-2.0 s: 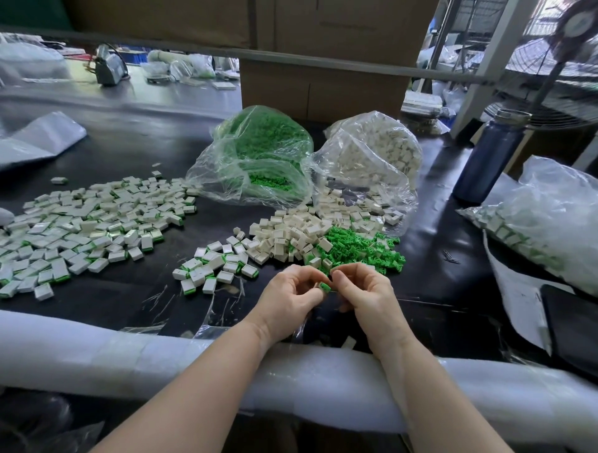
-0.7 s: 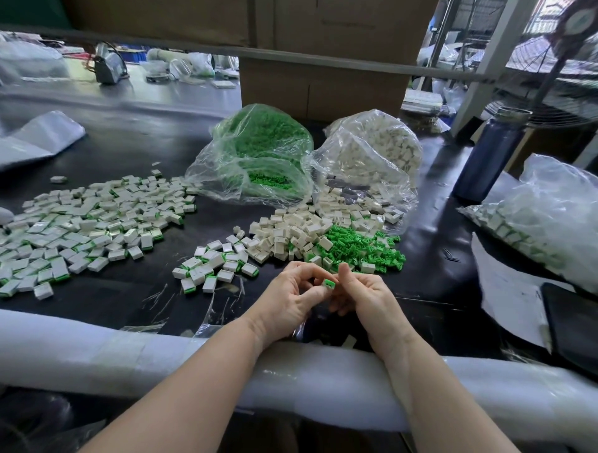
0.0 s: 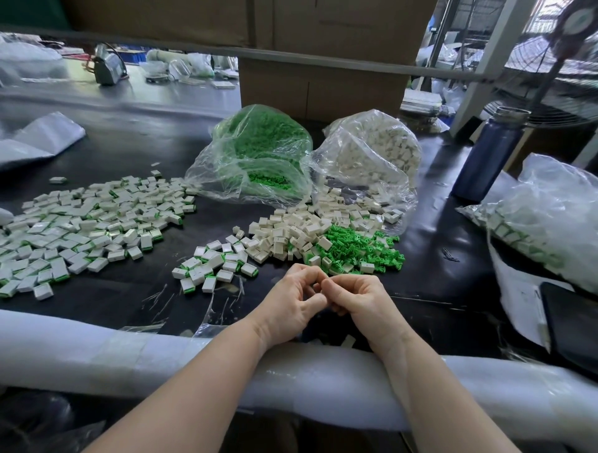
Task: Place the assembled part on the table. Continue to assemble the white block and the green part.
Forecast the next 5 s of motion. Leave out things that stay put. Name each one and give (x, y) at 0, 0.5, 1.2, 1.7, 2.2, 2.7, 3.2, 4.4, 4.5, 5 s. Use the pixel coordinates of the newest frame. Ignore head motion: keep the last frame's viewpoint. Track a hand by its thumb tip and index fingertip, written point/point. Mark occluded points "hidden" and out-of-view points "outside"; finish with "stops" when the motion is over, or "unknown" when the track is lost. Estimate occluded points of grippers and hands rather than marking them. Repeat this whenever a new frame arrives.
white block with green insert: (319, 288) (319, 289) (319, 289) (319, 288) (323, 283) (302, 270) hidden (251, 262) stops
white plastic block: hidden hidden hidden hidden hidden hidden hidden (317, 266) (317, 266) (308, 277)
left hand: (323, 294)/(331, 290) (326, 296)/(334, 292) (326, 295)/(333, 293) (327, 294)/(334, 293) (328, 286)/(328, 282) (305, 270)/(308, 259) (272, 270)/(258, 253) (323, 282)/(321, 250) (325, 283)/(322, 254) (308, 278)/(305, 272)
right hand: (317, 282)/(313, 292) (320, 285)/(313, 294) (320, 284)/(313, 293) (320, 283)/(315, 294) (323, 283)/(326, 283) (337, 272)/(339, 276) (362, 269)/(362, 274) (349, 273)/(345, 269) (348, 273)/(344, 269) (346, 270)/(339, 270)

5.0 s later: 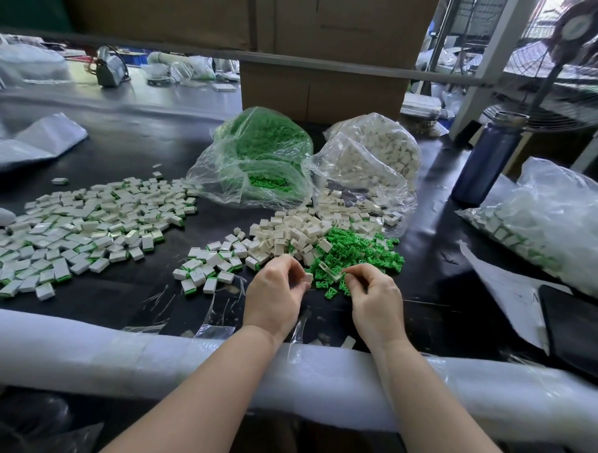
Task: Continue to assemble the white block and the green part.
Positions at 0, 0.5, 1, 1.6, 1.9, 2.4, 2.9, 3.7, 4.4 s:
white plastic block: (308, 278) (312, 284) (317, 286) (319, 290) (320, 291) (320, 289) (320, 295) (319, 286) (320, 286)
small green plastic insert: hidden (335, 279) (325, 284) (324, 289) (325, 290) (326, 288) (326, 294) (331, 279) (325, 284)
left hand: (308, 279)/(305, 274) (321, 287)/(322, 277) (323, 289)/(325, 284) (321, 288)/(324, 286) (320, 289)/(324, 286) (320, 286)/(325, 283) (321, 292)/(327, 291) (321, 283)/(325, 280) (321, 285)/(325, 284)
right hand: (346, 272)/(339, 272) (330, 280)/(331, 273) (326, 282)/(324, 279) (325, 288)/(323, 290) (325, 290)/(324, 291) (326, 285)/(326, 287) (325, 292)/(326, 294) (333, 278)/(332, 276) (324, 286)/(326, 286)

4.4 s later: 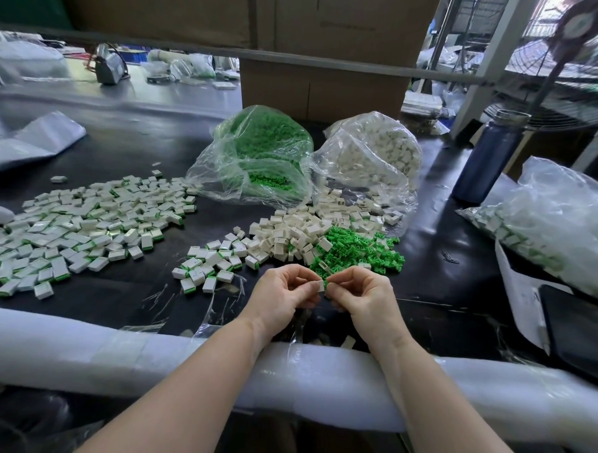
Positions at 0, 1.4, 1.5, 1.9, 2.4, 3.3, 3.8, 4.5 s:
white plastic block: (320, 286) (323, 296) (322, 298) (319, 285) (316, 283) (316, 285) (320, 287) (322, 301)
small green plastic insert: hidden hidden hidden hidden (367, 300) (357, 289) (327, 286) (326, 299)
left hand: (321, 285)/(325, 284) (322, 293)/(326, 293) (322, 295)/(326, 295) (318, 283)/(321, 283) (316, 281)/(319, 280) (318, 281)/(320, 281) (321, 283)/(324, 284) (323, 297)/(326, 298)
right hand: (324, 286)/(327, 286) (322, 296)/(327, 297) (324, 298)/(328, 298) (324, 285)/(325, 282) (387, 275)/(386, 275) (356, 284)/(360, 286) (326, 285)/(330, 284) (320, 300)/(326, 296)

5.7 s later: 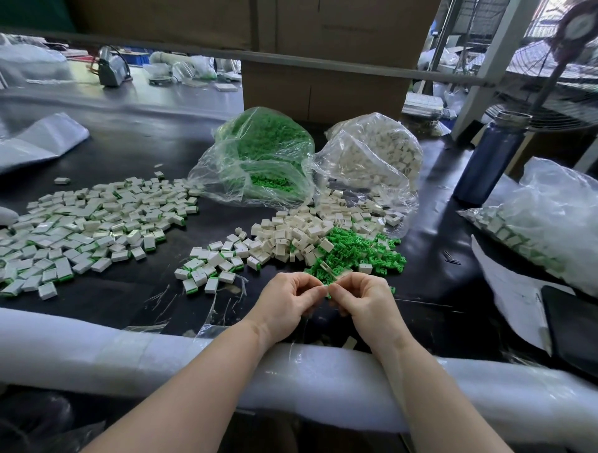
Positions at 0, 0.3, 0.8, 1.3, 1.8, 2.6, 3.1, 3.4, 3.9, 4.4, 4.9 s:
white plastic block: (326, 290) (326, 290) (320, 289) (322, 290) (320, 290) (321, 293) (322, 294) (321, 294) (322, 289) (325, 288) (312, 279)
small green plastic insert: (329, 293) (328, 288) hidden hidden hidden hidden hidden hidden hidden (326, 288) (314, 277)
left hand: (329, 287)/(330, 295) (329, 284)/(334, 282) (318, 294)/(330, 290) (330, 289)/(334, 286) (332, 299)/(339, 292) (332, 300)/(341, 294) (336, 301)/(342, 295) (336, 302)/(341, 295) (332, 291)/(337, 287) (330, 289)/(329, 286) (314, 278)/(317, 272)
right hand: (326, 285)/(327, 294) (326, 284)/(329, 289) (318, 290)/(324, 293) (321, 278)/(314, 292) (321, 287)/(316, 293) (322, 289)/(317, 296) (323, 290)/(318, 298) (323, 289)/(319, 298) (324, 276)/(316, 289) (326, 286)/(328, 288) (333, 276)/(336, 283)

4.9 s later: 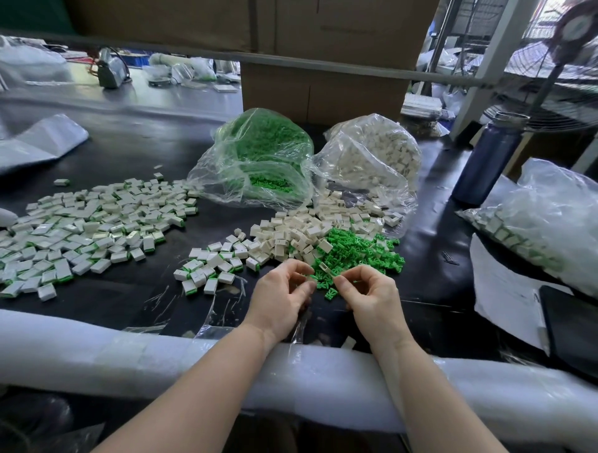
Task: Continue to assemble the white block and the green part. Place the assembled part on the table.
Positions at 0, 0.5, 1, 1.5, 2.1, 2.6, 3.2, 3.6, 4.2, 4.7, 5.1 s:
white plastic block: (311, 279) (290, 277) (270, 276) (250, 274) stops
small green plastic insert: (313, 277) (292, 278) (271, 278) (251, 278) stops
white plastic block: (342, 274) (342, 274) (342, 274) hidden hidden hidden hidden (325, 279) (328, 284) (318, 281) (310, 282)
left hand: (313, 278)/(316, 273) (274, 270)/(261, 258) (296, 275)/(292, 258) (307, 280)/(304, 269) (306, 283)/(303, 275) (306, 280)/(304, 275) (307, 281)/(305, 274) (307, 281)/(305, 274) (309, 284)/(307, 274) (323, 282)/(318, 276) (312, 277)/(314, 275)
right hand: (332, 277)/(335, 283) (358, 271)/(357, 277) (354, 279)/(342, 266) (336, 283)/(320, 260) (331, 281)/(325, 260) (336, 277)/(332, 262) (325, 277)/(322, 257) (323, 276)/(323, 261) (323, 277)/(320, 273) (318, 280)/(317, 276) (324, 282)/(327, 281)

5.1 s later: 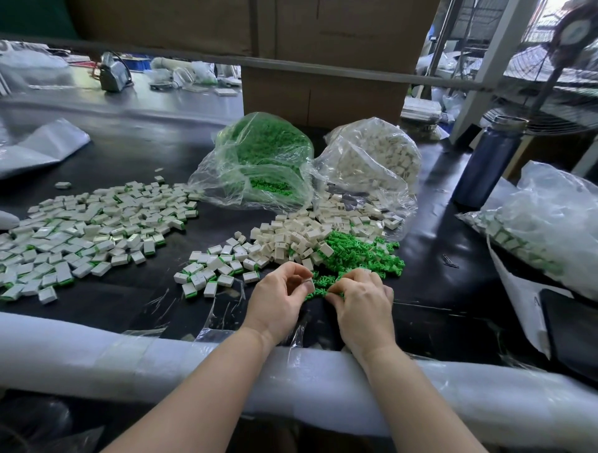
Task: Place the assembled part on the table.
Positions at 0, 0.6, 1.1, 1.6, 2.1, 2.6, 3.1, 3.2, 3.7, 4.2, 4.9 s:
white plastic block: (309, 285) (321, 291) (325, 295) (322, 292) (324, 303) (326, 308) (321, 298) (322, 297) (323, 299) (321, 294) (319, 293)
small green plastic insert: (327, 293) (338, 278) (329, 291) (326, 287) (328, 299) (328, 303) (328, 295) (323, 291) (324, 294) hidden hidden
left hand: (312, 280)/(314, 278) (322, 291)/(325, 285) (325, 293)/(326, 289) (321, 291)/(324, 287) (323, 301)/(329, 298) (324, 306)/(328, 306) (332, 302)/(334, 292) (329, 303)/(330, 289) (323, 296)/(326, 297) (325, 294)/(329, 292) (330, 296)/(334, 294)
right hand: (324, 285)/(327, 284) (332, 284)/(331, 272) (328, 285)/(331, 286) (324, 287)/(325, 289) (324, 302)/(330, 295) (325, 310)/(331, 301) (326, 295)/(331, 293) (328, 288)/(330, 290) (325, 290)/(326, 299) (319, 290)/(326, 294) (318, 283)/(311, 298)

